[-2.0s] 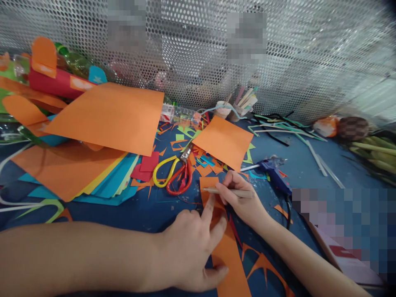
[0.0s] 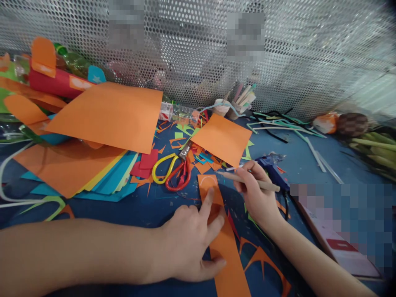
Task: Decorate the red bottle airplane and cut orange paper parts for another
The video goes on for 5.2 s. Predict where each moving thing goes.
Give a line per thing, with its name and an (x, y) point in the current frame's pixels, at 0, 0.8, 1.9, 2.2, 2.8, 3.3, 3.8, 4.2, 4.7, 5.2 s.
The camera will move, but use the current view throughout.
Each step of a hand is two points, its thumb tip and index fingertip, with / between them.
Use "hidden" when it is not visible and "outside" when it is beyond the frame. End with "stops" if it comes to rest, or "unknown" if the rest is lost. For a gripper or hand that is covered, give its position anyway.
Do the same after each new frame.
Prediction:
beige pen: (249, 181) (226, 188) (244, 182) (244, 182) (231, 185) (227, 188) (235, 186) (245, 182) (245, 182) (246, 178)
right hand: (235, 169)/(243, 179) (214, 179)/(225, 187) (234, 172)/(244, 182) (233, 173)/(241, 181) (221, 175)/(230, 184) (216, 178)/(227, 186) (224, 174)/(233, 184) (235, 171)/(247, 183) (233, 172)/(243, 182) (238, 166)/(244, 179)

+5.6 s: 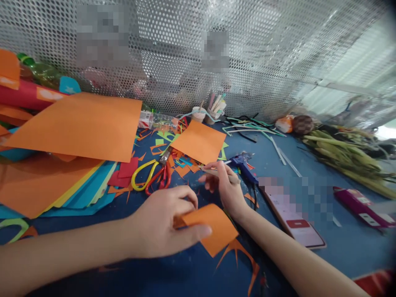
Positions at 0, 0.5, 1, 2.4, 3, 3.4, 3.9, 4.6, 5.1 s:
orange paper strip: (209, 225) (180, 228) (187, 211) (207, 228) stops
beige pen: (222, 175) (206, 186) (215, 181) (206, 182) (206, 183) (204, 184) (205, 182) (210, 178) (217, 178)
left hand: (210, 226)/(193, 227) (194, 187)/(200, 209) (194, 197)/(190, 228) (195, 224)/(198, 200) stops
right hand: (217, 161)/(206, 168) (195, 196)/(189, 178) (195, 186)/(195, 171) (199, 173)/(207, 179) (199, 176)/(208, 182) (196, 176)/(207, 183) (196, 175)/(206, 181) (203, 171)/(211, 179) (209, 170)/(218, 177)

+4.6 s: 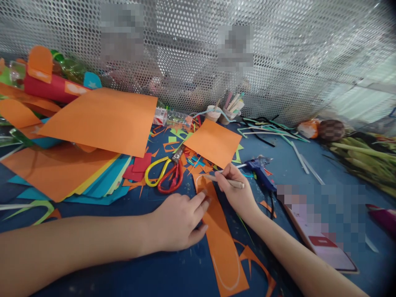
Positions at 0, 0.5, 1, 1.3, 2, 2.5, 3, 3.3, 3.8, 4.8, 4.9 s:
orange paper strip: (218, 231) (218, 232) (218, 232) (218, 231) (218, 232) (218, 232) (218, 232) (218, 232) (218, 231) (209, 221) (210, 221)
beige pen: (224, 181) (232, 181) (233, 181) (222, 186) (220, 187) (235, 181) (234, 181) (234, 181) (221, 186) (235, 173) (236, 176)
left hand: (206, 226)/(209, 202) (206, 226)/(209, 202) (206, 226)/(209, 202) (206, 225)/(209, 202) (207, 227)/(206, 204) (207, 227)/(207, 203) (208, 226)/(208, 202) (207, 227)/(208, 202) (207, 227)/(206, 204) (199, 203)/(198, 196) (199, 203)/(202, 194)
right hand: (217, 172)/(226, 182) (224, 172)/(233, 180) (227, 171)/(235, 179) (215, 175)/(223, 183) (212, 178)/(222, 184) (231, 169)/(241, 181) (229, 169)/(235, 181) (228, 170)/(235, 181) (215, 175)/(224, 185) (235, 162)/(237, 172) (234, 163)/(236, 176)

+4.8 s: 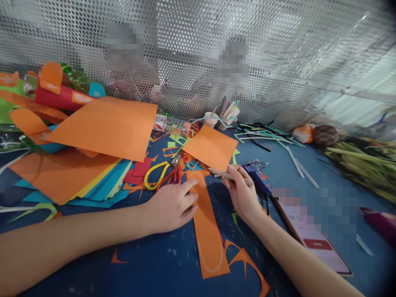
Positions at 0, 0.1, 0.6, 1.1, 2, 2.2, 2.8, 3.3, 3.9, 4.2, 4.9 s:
beige pen: (230, 177) (233, 180) (225, 184) (231, 180) (215, 188) (215, 188) (210, 190) (216, 170) (220, 163) (233, 171) (233, 171)
red and yellow scissors: (167, 172) (167, 172) (167, 172) (167, 172) (167, 172) (167, 172) (167, 172) (175, 155) (164, 172) (169, 168) (193, 152)
left hand: (196, 205)/(196, 200) (196, 205)/(200, 197) (201, 222)/(206, 206) (202, 220)/(204, 197) (192, 191)/(202, 180) (195, 193)/(201, 185) (196, 192)/(199, 192) (191, 180)/(184, 159) (172, 180)/(170, 160) unknown
right hand: (230, 167)/(232, 176) (229, 167)/(231, 180) (220, 171)/(228, 182) (230, 167)/(231, 177) (219, 173)/(225, 184) (223, 171)/(223, 184) (221, 174)/(220, 185) (228, 169)/(222, 174) (213, 178)/(218, 166) (212, 178)/(212, 169) (217, 178)/(205, 166)

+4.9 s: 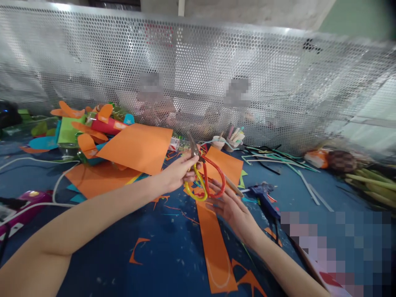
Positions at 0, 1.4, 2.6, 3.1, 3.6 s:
orange paper strip: (213, 243) (209, 234) (203, 192) (197, 195) (202, 196)
red and yellow scissors: (201, 169) (241, 194) (224, 209) stops
left hand: (201, 158)/(199, 162) (201, 201)/(199, 191) (207, 169)/(207, 165) (209, 170)/(212, 166) (212, 175)/(211, 172)
right hand: (221, 193)/(212, 183) (248, 183)/(228, 193) (219, 212)/(210, 214) (217, 213)/(212, 216) (219, 209)/(217, 218)

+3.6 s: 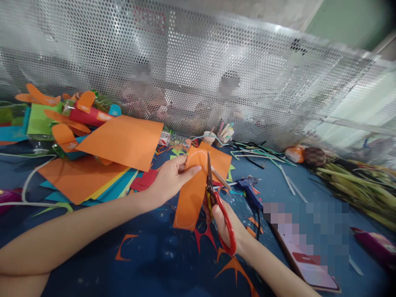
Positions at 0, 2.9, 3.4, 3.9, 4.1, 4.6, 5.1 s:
orange paper strip: (191, 190) (176, 188) (177, 190) (177, 191) (176, 190) (175, 187) (170, 185)

